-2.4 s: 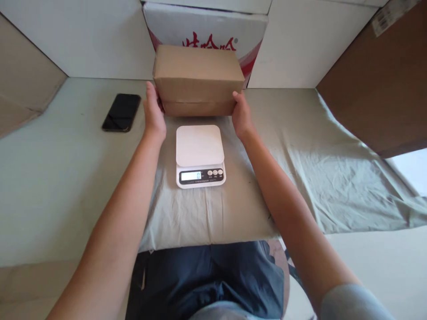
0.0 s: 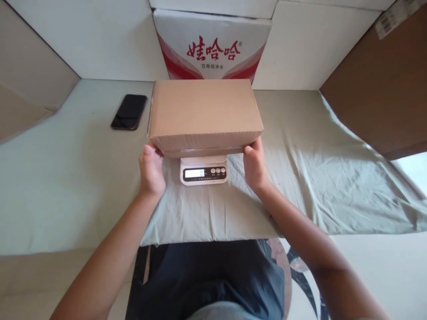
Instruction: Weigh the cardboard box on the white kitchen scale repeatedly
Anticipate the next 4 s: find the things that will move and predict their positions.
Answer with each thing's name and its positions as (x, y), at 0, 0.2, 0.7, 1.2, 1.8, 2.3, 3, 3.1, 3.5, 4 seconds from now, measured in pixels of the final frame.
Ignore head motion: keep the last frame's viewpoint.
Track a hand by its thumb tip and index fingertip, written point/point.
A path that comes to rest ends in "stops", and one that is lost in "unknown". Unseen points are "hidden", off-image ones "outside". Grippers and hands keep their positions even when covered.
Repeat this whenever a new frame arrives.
left hand: (134, 149)/(169, 138) (133, 148)/(169, 139) (140, 145)/(169, 137) (132, 147)/(168, 135) (115, 151)/(161, 127) (114, 151)/(162, 129) (120, 150)/(164, 130) (124, 147)/(164, 131) (129, 144)/(166, 133) (128, 145)/(166, 135)
right hand: (242, 146)/(239, 124) (242, 146)/(239, 124) (241, 145)/(237, 123) (253, 141)/(247, 118) (264, 136)/(253, 119) (260, 136)/(250, 120) (258, 138)/(245, 126) stops

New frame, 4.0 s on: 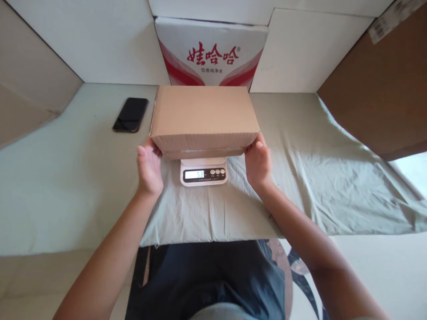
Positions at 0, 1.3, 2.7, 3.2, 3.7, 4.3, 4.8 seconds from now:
brown cardboard box: (204, 122) (207, 110) (202, 94) (202, 94) (203, 94) (203, 94) (201, 70)
left hand: (130, 147)/(167, 137) (119, 142)/(171, 131) (146, 91)/(168, 90) (149, 95)/(173, 97) (152, 92)/(175, 94) (154, 88)/(179, 92) (127, 56)/(167, 69)
right hand: (254, 139)/(242, 128) (258, 132)/(242, 116) (237, 98)/(233, 89) (236, 97)/(228, 93) (234, 98)/(228, 90) (230, 99)/(225, 94) (239, 77)/(230, 73)

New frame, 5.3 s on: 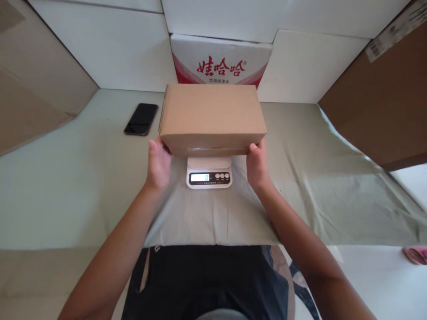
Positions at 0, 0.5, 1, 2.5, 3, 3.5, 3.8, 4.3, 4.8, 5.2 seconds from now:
brown cardboard box: (212, 120) (211, 125) (212, 126) (211, 127) (211, 127) (211, 127) (211, 127) (211, 126) (211, 123) (216, 96)
left hand: (148, 137)/(180, 133) (149, 141)/(179, 136) (150, 143)/(178, 135) (142, 140)/(171, 127) (135, 140)/(168, 123) (140, 141)/(170, 125) (141, 144)/(173, 127) (150, 143)/(177, 131) (140, 140)/(177, 133) (138, 100)/(185, 102)
right hand: (248, 143)/(243, 125) (248, 145)/(242, 128) (248, 146)/(242, 129) (252, 144)/(246, 127) (253, 145)/(247, 128) (253, 145)/(247, 129) (252, 144)/(245, 128) (250, 146)/(243, 130) (251, 147)/(243, 130) (262, 108)/(249, 99)

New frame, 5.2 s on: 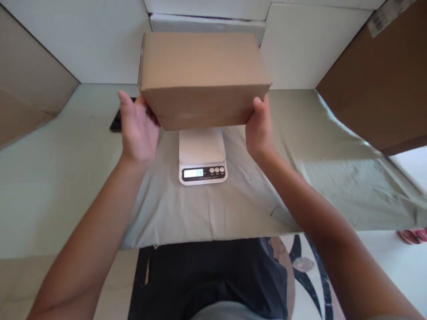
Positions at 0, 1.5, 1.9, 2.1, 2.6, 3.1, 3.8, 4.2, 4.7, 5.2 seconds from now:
brown cardboard box: (204, 81) (200, 92) (199, 92) (199, 93) (194, 77) (202, 115) stops
left hand: (106, 86)/(170, 90) (140, 94)/(169, 96) (152, 94)/(178, 98) (148, 91)/(174, 95) (122, 90)/(160, 91) (135, 149)/(165, 135) (136, 148)/(166, 131) (137, 147)/(166, 131) (136, 146)/(166, 130) (116, 154)/(148, 118)
right hand: (256, 93)/(242, 84) (242, 91)/(237, 87) unknown

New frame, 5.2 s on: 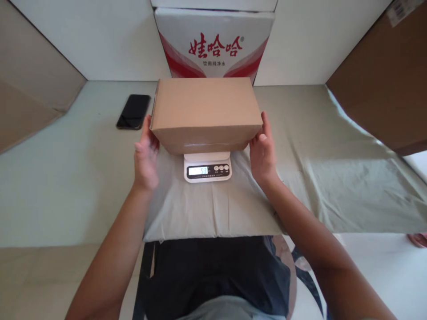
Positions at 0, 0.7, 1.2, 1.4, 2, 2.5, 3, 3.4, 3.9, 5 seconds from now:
brown cardboard box: (206, 115) (206, 115) (206, 115) (206, 115) (206, 115) (206, 114) (205, 112) (203, 64) (201, 88) (203, 90)
left hand: (123, 151)/(153, 115) (125, 145)/(147, 117) (126, 146)/(149, 117) (127, 146)/(151, 116) (132, 146)/(161, 121) (139, 141)/(168, 124) (131, 142)/(169, 125) (100, 68)/(162, 76) (145, 85)/(174, 91) (154, 85)/(177, 92)
right hand: (258, 134)/(257, 108) (257, 132)/(254, 111) (256, 132)/(251, 111) (256, 132)/(250, 112) (255, 134)/(249, 113) (253, 136)/(242, 115) (257, 130)/(240, 113) (253, 86)/(240, 58) (236, 96)/(231, 81) (236, 93)/(227, 89)

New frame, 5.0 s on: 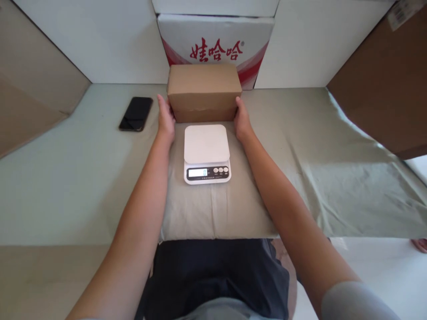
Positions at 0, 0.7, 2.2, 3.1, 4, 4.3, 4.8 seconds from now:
brown cardboard box: (204, 92) (205, 97) (208, 121) stops
left hand: (156, 88)/(178, 95) (142, 132)/(161, 125) (151, 144)/(171, 129) (129, 144)/(162, 122) (127, 141)/(161, 119) (126, 143)/(163, 120) (131, 141)/(169, 126)
right hand: (236, 96)/(228, 92) (252, 128)/(242, 109) (248, 142)/(242, 123) (261, 138)/(252, 119) (260, 135)/(248, 119) (259, 135)/(244, 121) (258, 135)/(242, 125)

